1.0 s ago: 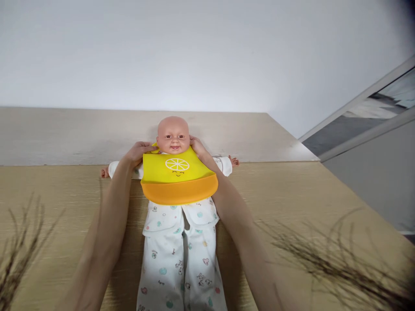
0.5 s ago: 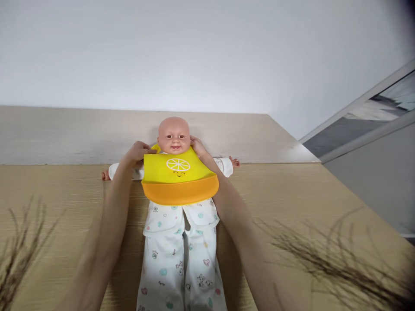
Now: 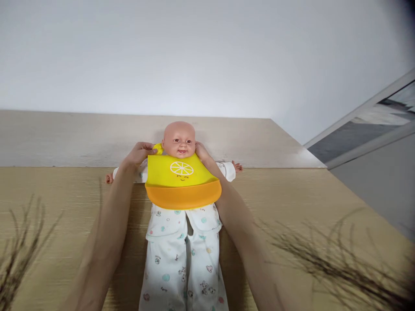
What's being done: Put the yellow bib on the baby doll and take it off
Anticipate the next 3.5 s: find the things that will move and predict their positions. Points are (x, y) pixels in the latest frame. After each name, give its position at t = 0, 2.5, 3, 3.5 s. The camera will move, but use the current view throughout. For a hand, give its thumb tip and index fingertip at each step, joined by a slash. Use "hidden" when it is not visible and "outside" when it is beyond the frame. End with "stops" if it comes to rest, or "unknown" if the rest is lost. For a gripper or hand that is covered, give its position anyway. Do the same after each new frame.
left hand: (160, 152)/(158, 153) (158, 145)/(154, 150) (157, 139)/(154, 144) (160, 146)/(159, 145)

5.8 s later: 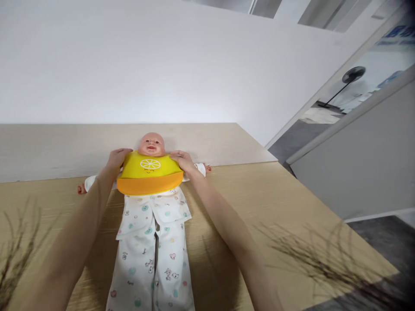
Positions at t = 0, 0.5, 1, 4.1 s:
left hand: (134, 152)/(132, 154) (131, 155)/(127, 154) (119, 165)/(116, 158) (86, 182)/(87, 176)
right hand: (169, 157)/(170, 155) (168, 165)/(167, 157) (172, 166)/(177, 158) (205, 167)/(207, 166)

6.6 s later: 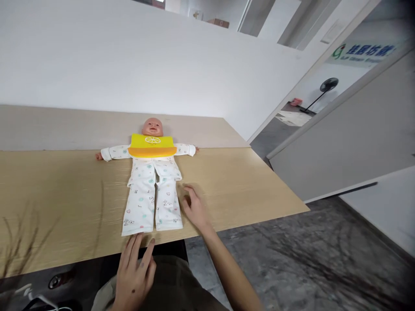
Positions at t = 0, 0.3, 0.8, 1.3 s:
left hand: (146, 257)/(155, 239) (157, 246)/(166, 228) (164, 255)/(171, 237) unknown
right hand: (186, 199)/(182, 190) (185, 199)/(180, 191) (184, 201)/(179, 193) (186, 180)/(184, 179)

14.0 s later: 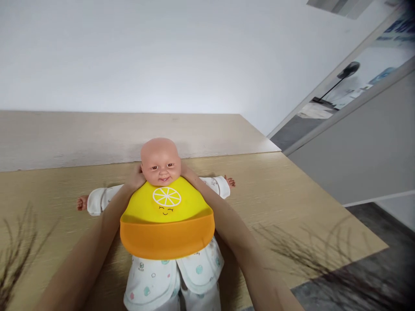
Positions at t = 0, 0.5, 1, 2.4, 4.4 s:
yellow silicone bib with orange pocket: hidden (166, 217) (165, 216) (163, 210) (189, 185)

